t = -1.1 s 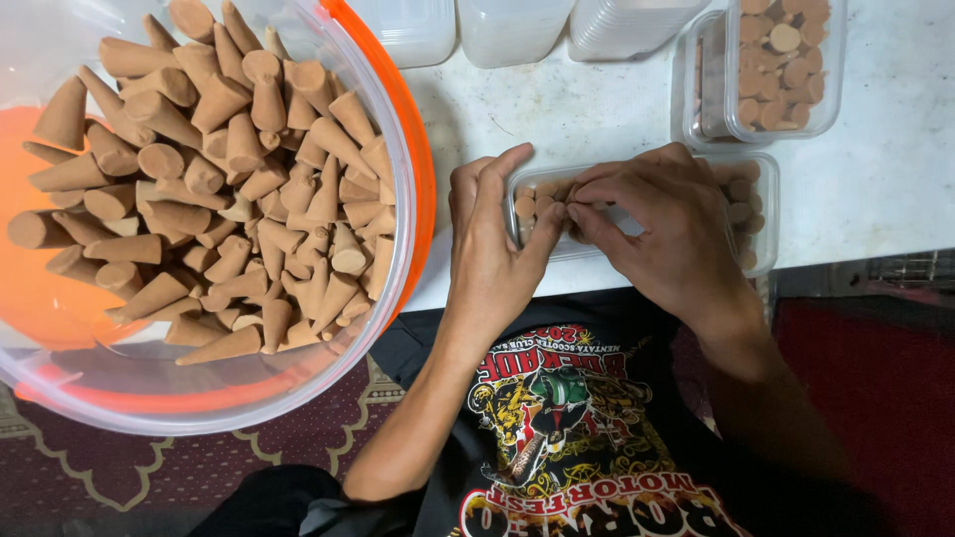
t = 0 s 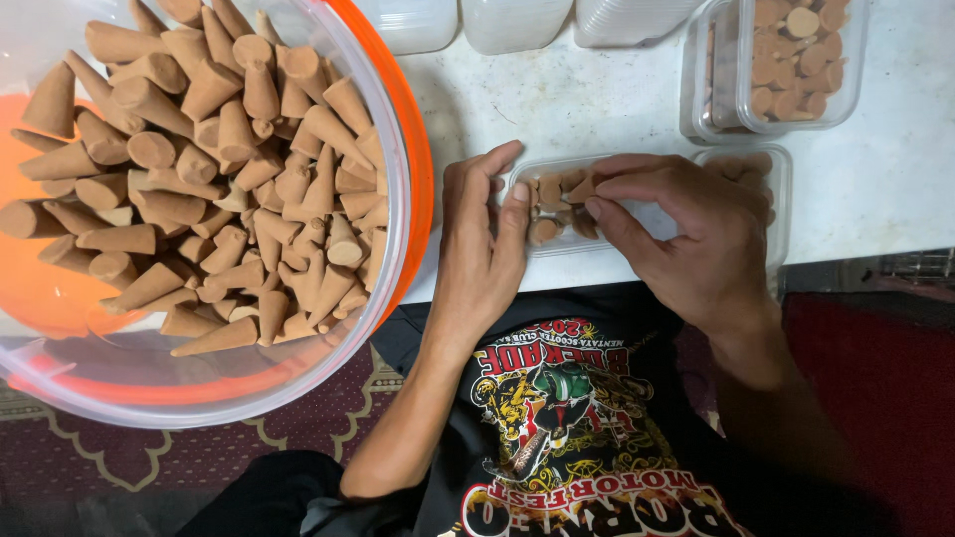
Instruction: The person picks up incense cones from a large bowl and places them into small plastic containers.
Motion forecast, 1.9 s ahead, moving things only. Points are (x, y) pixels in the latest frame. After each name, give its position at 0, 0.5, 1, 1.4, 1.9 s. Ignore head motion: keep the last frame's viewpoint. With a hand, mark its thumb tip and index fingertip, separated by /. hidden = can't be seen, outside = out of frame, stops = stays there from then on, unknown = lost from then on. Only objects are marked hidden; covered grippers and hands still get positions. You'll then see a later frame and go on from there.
brown incense cone: (582, 189) (528, 229) (588, 198) (563, 200) (585, 220)
left hand: (517, 191)/(519, 150) (479, 211)/(486, 174) (514, 211)/(505, 164) (529, 224)/(540, 188) (544, 205)/(554, 178)
right hand: (591, 193)/(597, 192) (524, 232)/(529, 232) (599, 200)/(611, 198) (568, 202)/(580, 203) (590, 230)/(595, 225)

